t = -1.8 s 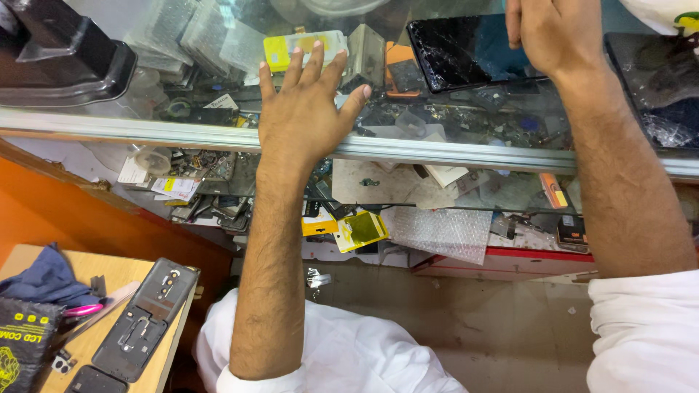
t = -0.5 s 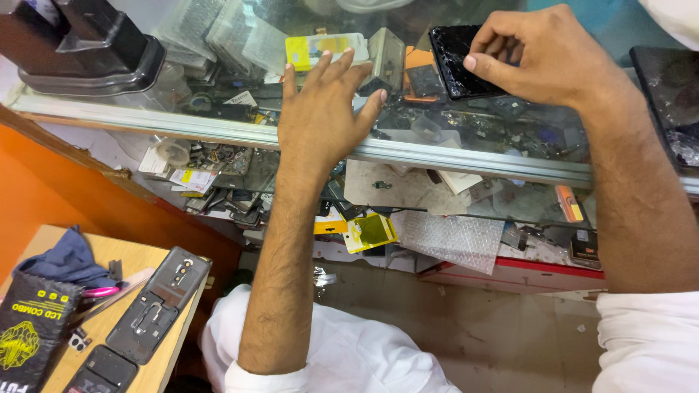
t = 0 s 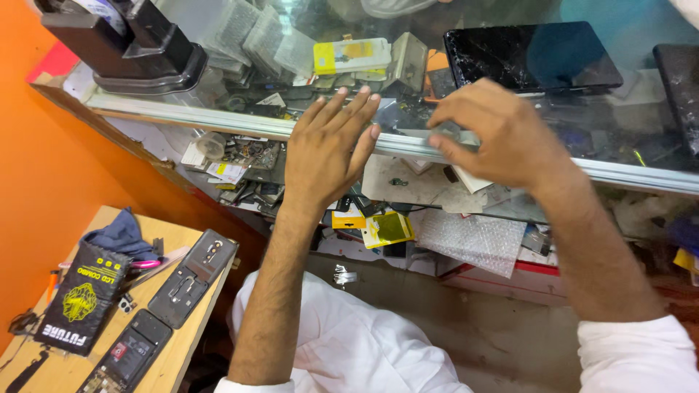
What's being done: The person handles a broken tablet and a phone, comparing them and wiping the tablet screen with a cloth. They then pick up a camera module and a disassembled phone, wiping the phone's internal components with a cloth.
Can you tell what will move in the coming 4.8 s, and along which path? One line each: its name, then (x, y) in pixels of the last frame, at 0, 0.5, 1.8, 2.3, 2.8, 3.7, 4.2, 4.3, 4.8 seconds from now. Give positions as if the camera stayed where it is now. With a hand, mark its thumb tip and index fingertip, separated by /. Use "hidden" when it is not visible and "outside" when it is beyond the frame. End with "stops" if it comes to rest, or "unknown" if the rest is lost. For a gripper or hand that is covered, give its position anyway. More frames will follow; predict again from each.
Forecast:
blue cloth: (120, 237) (120, 237) (120, 237) (120, 237) (120, 237) (120, 237) (119, 247) (111, 250) (170, 166)
black and yellow LCD combo box: (82, 299) (82, 299) (82, 299) (82, 299) (91, 287) (71, 302) (51, 313) stops
left hand: (376, 131)/(373, 95) (338, 242)/(341, 203) (254, 310)/(251, 311) (118, 279)/(114, 279) (143, 303)/(131, 289) (76, 291)/(64, 278) unknown
right hand: (438, 134)/(443, 118) (428, 152)/(441, 124) unknown

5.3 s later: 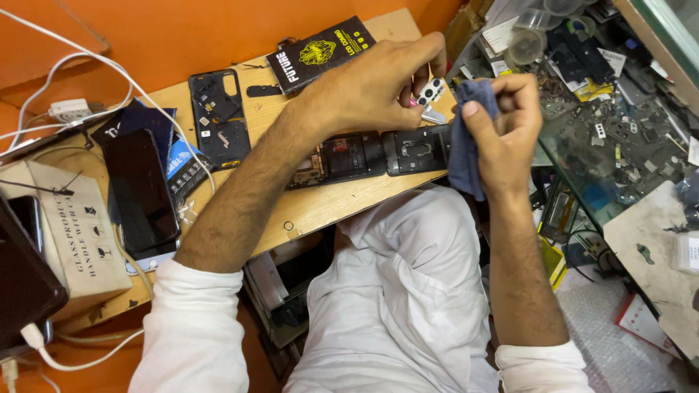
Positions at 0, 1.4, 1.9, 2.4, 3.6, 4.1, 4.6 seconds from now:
small silver camera module: (430, 92) (493, 118) (583, 96) (564, 113) (585, 121) (551, 146) (546, 135)
blue cloth: (470, 133) (535, 118) (582, 142) (567, 152) (523, 155) (540, 138) (512, 117)
left hand: (419, 111)/(429, 75) (459, 138)/(493, 90) (457, 118)/(494, 74) (446, 127)/(481, 87) (452, 132)/(490, 94) (445, 133)/(480, 99) (442, 129)/(479, 89)
right hand: (474, 103)/(497, 91) (485, 117)/(498, 103) (481, 133)/(497, 108) (482, 138)/(498, 114) (479, 137)/(497, 115) (488, 130)/(508, 111) (486, 126)/(506, 107)

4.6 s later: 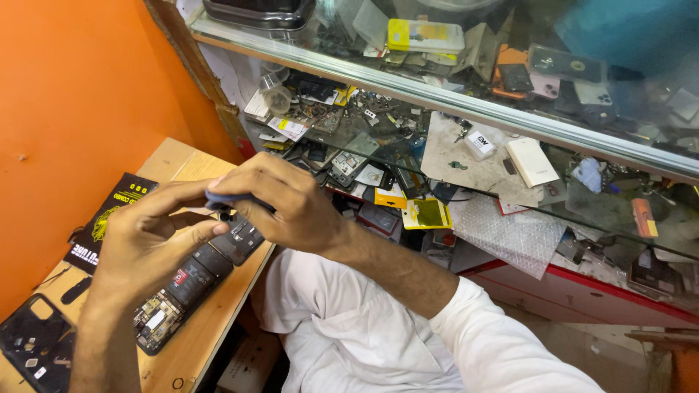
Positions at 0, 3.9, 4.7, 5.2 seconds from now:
small silver camera module: (224, 212) (178, 197) stops
blue cloth: (227, 198) (185, 222) stops
left hand: (216, 225)/(215, 182) (176, 219)/(169, 176) stops

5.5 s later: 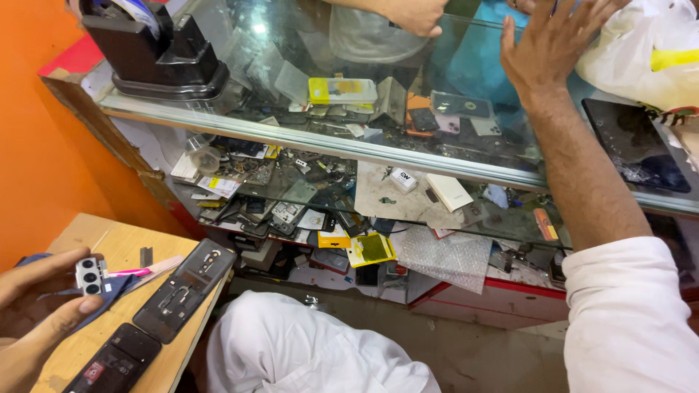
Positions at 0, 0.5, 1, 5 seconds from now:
left hand: (90, 305)/(73, 257) (90, 306)/(72, 259) (99, 305)/(89, 259) (93, 304)/(79, 263)
right hand: (511, 36)/outside (515, 32)/(521, 1) (537, 29)/outside unknown

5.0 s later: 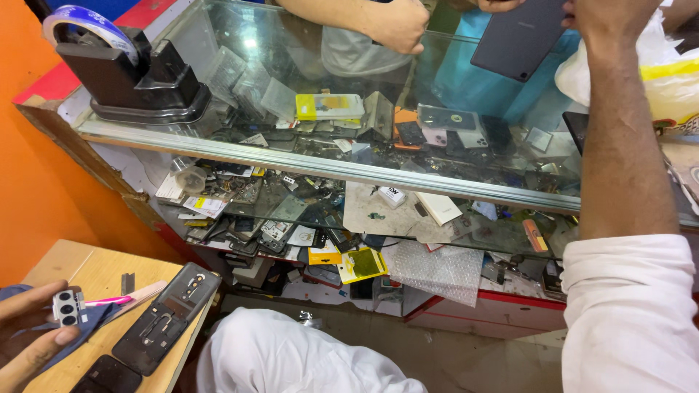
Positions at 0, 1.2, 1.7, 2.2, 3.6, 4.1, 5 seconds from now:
small silver camera module: (67, 308) (67, 310) (65, 311) (69, 309) (59, 315) (143, 308) (192, 370)
black tablet with cracked screen: hidden (510, 43) (509, 42) (501, 64) (501, 64) hidden hidden
left hand: (71, 333)/(57, 290) (67, 336)/(56, 294) (66, 335)/(53, 293) (69, 336)/(60, 289) (60, 343)/(46, 291) (139, 348)/(116, 298) outside/(136, 380)

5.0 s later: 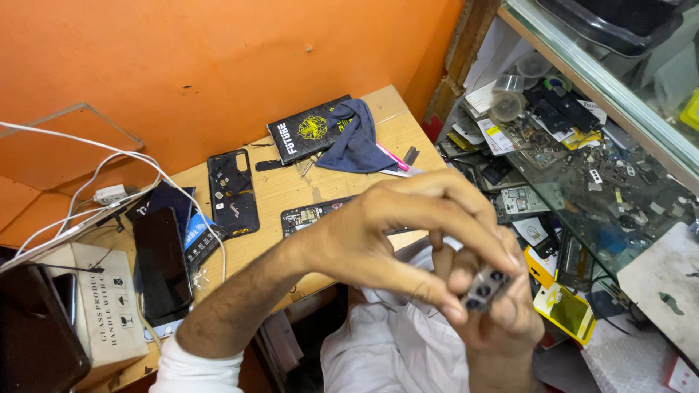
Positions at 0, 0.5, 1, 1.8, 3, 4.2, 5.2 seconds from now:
small silver camera module: (485, 288) (485, 359) (469, 349) (520, 289) (523, 291) (455, 215) (429, 207)
left hand: (451, 314)/(485, 266) (391, 234)/(415, 156) (368, 143)/(365, 114) (399, 245)/(392, 236) (507, 310)/(542, 261) (453, 232)/(468, 193) (428, 224)/(448, 189)
right hand: (507, 306)/(491, 260) (517, 378)/(485, 358) (497, 359)/(474, 335) (546, 307)/(536, 291) (560, 326)/(549, 296) unknown

